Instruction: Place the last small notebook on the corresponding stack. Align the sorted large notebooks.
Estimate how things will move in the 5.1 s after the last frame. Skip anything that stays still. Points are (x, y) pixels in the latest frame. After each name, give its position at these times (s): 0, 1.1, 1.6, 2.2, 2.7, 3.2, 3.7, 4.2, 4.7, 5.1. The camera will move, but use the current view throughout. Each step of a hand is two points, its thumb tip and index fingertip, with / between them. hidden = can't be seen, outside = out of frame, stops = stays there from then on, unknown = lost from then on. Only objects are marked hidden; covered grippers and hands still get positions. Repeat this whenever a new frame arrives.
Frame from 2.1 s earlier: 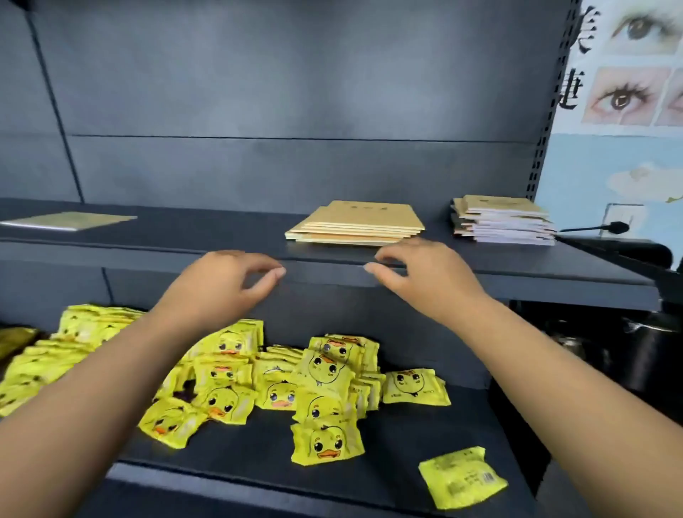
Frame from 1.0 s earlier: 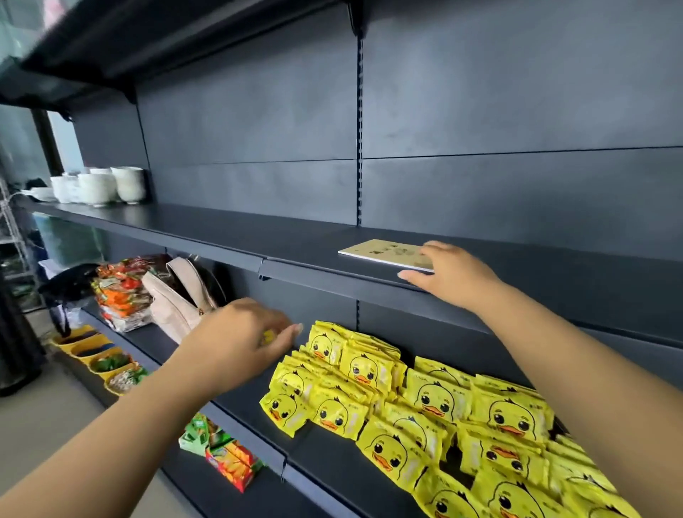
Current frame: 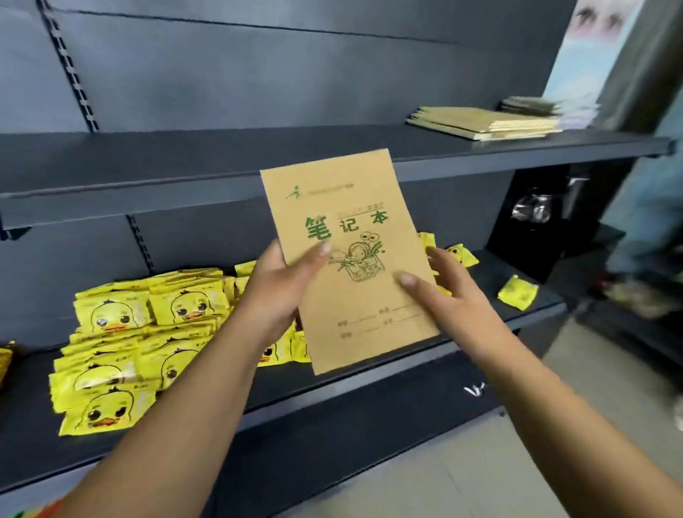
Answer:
small tan notebook: (350, 262) outside outside (570, 101) (575, 102) (553, 102) stops
stack of large tan notebooks: (482, 123) (482, 123) (482, 123) (482, 123) (482, 123) (482, 123) (482, 123) (489, 129) (460, 137) (463, 141)
left hand: (330, 239)/(326, 229) outside/(671, 171) (655, 113)/(626, 116) (638, 130)/(591, 141) (640, 129)/(592, 145) (650, 141)/(596, 144) (640, 149)/(599, 139) (549, 115)/(499, 112) (493, 111)/(490, 122) (495, 96)/(480, 115)
right hand: (390, 270)/(400, 255) outside outside (612, 96)/(610, 95) (612, 103)/(620, 102) (597, 98)/(584, 107) (615, 97)/(606, 97) (560, 96)/(547, 115) (514, 105)/(510, 110) (516, 98)/(511, 113)

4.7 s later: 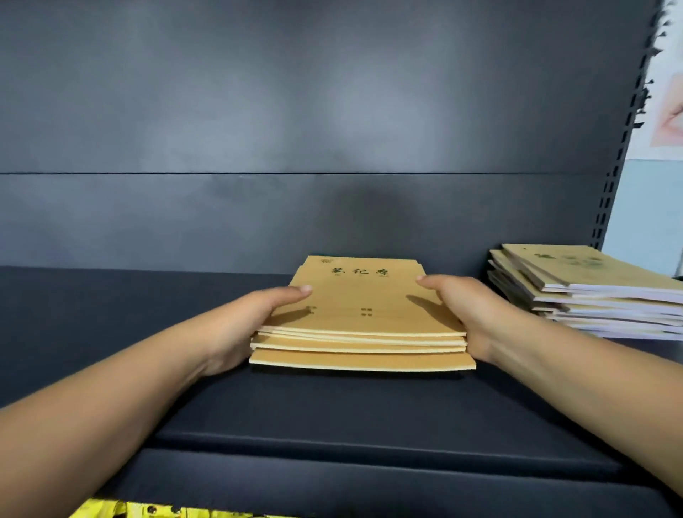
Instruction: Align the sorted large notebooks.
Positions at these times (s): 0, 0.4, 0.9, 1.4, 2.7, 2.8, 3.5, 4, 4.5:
stack of large tan notebooks: (363, 308) (368, 315) (372, 326) (363, 309) (358, 306) (360, 307) (354, 308) (354, 310) (360, 310)
left hand: (323, 293)/(326, 310) (318, 268)/(327, 292) (325, 276)/(324, 283) (298, 374)/(305, 286) (302, 359)/(308, 324) (295, 371)/(313, 321) (298, 358)/(302, 326) (307, 343)/(306, 339) (271, 382)/(303, 343)
right hand: (413, 278)/(417, 284) (423, 264)/(408, 291) (409, 256)/(390, 283) (408, 399)/(408, 306) (422, 349)/(407, 327) (422, 349)/(405, 324) (433, 367)/(412, 338) (440, 359)/(437, 363) (436, 363)/(442, 370)

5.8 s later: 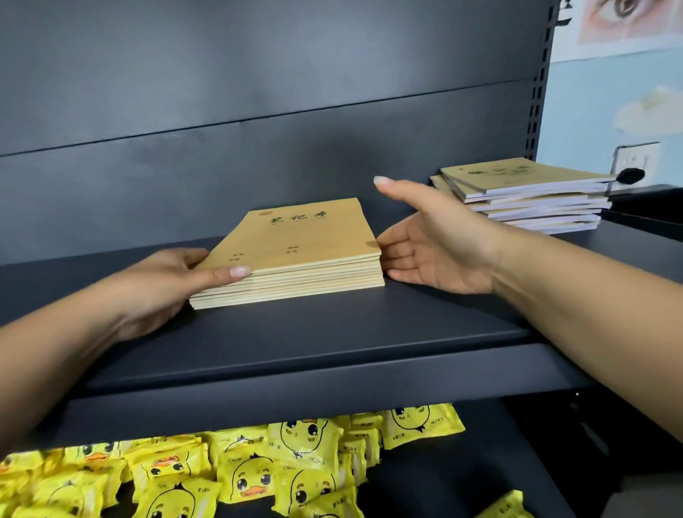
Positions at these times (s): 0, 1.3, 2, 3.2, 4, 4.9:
stack of large tan notebooks: (296, 250) (310, 263) (319, 265) (302, 249) stops
left hand: (242, 281)/(256, 268) (240, 200)/(263, 226) (245, 200)/(257, 217) (206, 234)/(242, 257) (227, 298)/(238, 258) (227, 270)/(238, 262)
right hand: (375, 184)/(354, 253) (363, 159)/(364, 213) (354, 167)/(342, 219) (360, 182)/(334, 243) (364, 284)/(339, 257) (365, 259)/(346, 250)

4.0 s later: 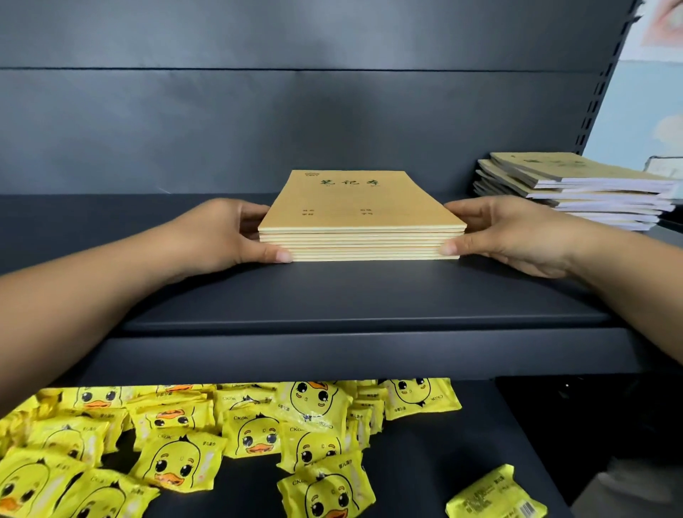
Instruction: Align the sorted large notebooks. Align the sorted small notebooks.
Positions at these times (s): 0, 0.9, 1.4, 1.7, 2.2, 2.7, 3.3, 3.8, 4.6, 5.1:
small tan notebook: (566, 167) (566, 167) (566, 167) (566, 167) (566, 167) (565, 169) (552, 171) (537, 176) stops
stack of small tan notebooks: (576, 194) (576, 194) (576, 194) (576, 194) (576, 194) (570, 198) (558, 202) (544, 205) stops
left hand: (296, 254)/(307, 215) (300, 226)/(303, 220) (299, 246)/(302, 220) (336, 203)/(322, 182) (597, 228)/(538, 209) (544, 153)/(566, 168) (540, 173)/(550, 187) (516, 164)/(540, 184) (527, 161)/(540, 182) unknown
right hand: (438, 256)/(415, 226) (440, 232)/(419, 221) (438, 257)/(417, 224) (479, 254)/(472, 227) outside (648, 161)/(612, 179) (629, 164)/(595, 185) (616, 153)/(593, 173) (603, 140)/(578, 167) unknown

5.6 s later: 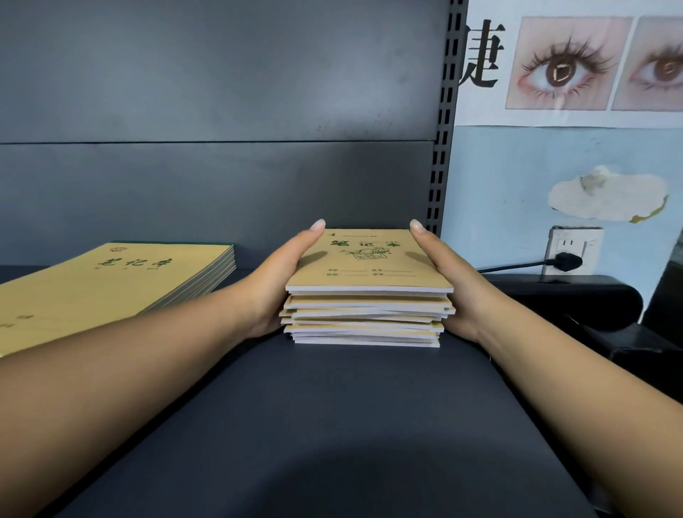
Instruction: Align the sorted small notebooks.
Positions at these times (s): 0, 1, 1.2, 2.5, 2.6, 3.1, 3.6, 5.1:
left hand: (327, 228)/(356, 266) (361, 296)/(349, 276) (349, 283)/(351, 276) (346, 327)/(344, 306) (346, 334)/(345, 305) (334, 334)/(323, 317) (327, 327)/(305, 327) (316, 229)/(351, 269)
right hand: (406, 221)/(372, 251) (406, 288)/(397, 270) (402, 279)/(411, 267) (416, 309)/(402, 286) (413, 314)/(399, 295) (407, 318)/(394, 287) (409, 328)/(396, 313) (404, 245)/(394, 262)

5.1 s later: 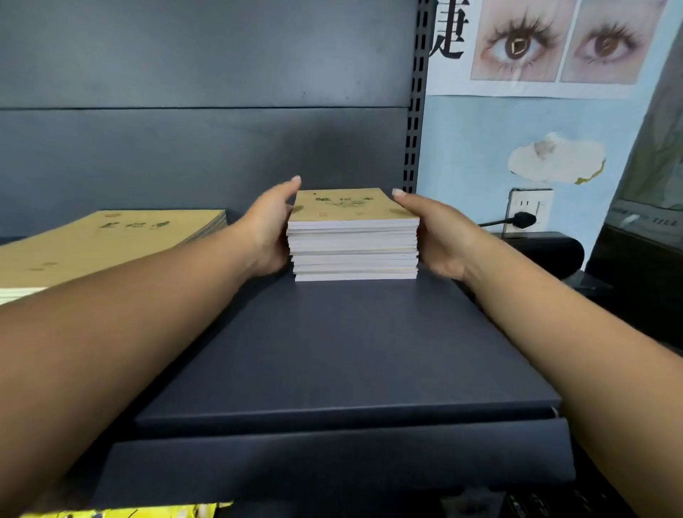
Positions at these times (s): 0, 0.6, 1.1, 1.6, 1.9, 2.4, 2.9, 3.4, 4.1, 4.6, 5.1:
left hand: (307, 181)/(339, 217) (309, 201)/(326, 214) (313, 175)/(328, 202) (310, 161)/(337, 200) (309, 175)/(336, 203) (297, 168)/(340, 207) (304, 188)/(352, 217) (326, 243)/(304, 269) (330, 270)/(304, 279) (326, 274)/(315, 274) (322, 278)/(314, 276)
right hand: (384, 193)/(376, 208) (405, 187)/(375, 208) unknown

